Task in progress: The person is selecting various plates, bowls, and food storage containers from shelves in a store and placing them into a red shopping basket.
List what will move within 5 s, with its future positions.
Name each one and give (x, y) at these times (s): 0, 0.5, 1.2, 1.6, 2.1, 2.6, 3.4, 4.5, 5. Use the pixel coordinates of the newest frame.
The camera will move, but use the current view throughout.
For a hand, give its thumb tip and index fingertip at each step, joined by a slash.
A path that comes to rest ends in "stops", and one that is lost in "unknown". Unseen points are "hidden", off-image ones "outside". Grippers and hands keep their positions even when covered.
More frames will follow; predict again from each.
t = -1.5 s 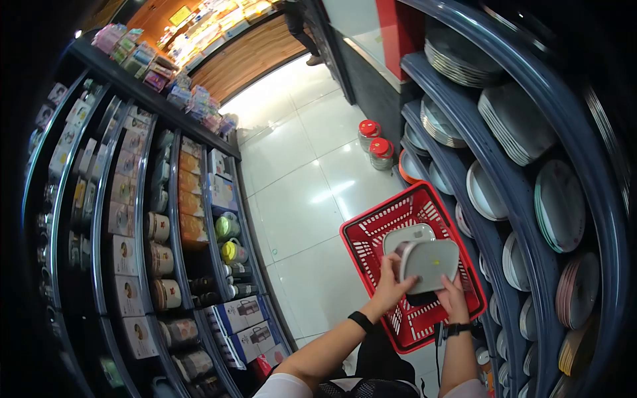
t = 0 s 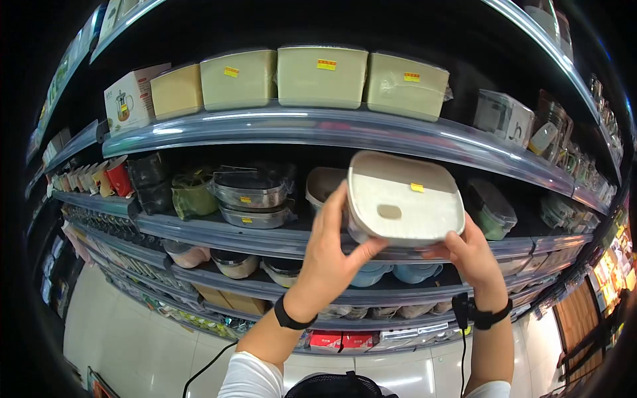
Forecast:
steel food container with beige lid: (403, 200) (362, 181) stops
steel food container with white lid: outside outside outside outside outside outside hidden (444, 260) (450, 229)
left hand: (379, 233)/(345, 180) (336, 187)/(311, 164) (333, 190)/(309, 164) (500, 346)/(509, 332) unknown
right hand: (441, 220)/(435, 198) (383, 187)/(393, 167) (406, 212)/(428, 184) (490, 367)/(501, 351) unknown

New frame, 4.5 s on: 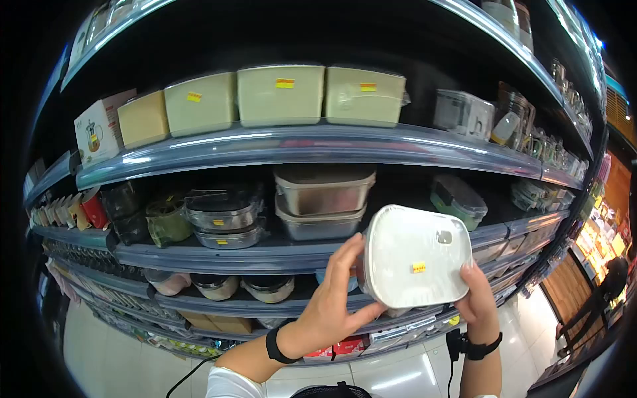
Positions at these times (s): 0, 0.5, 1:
steel food container with white lid: (416, 257) (418, 227) (438, 202)
left hand: (385, 307)/(363, 241) (351, 262)/(340, 218) (312, 200)/(311, 174)
right hand: (462, 266)/(449, 247) (463, 232)/(441, 225) (478, 203)/(461, 199)

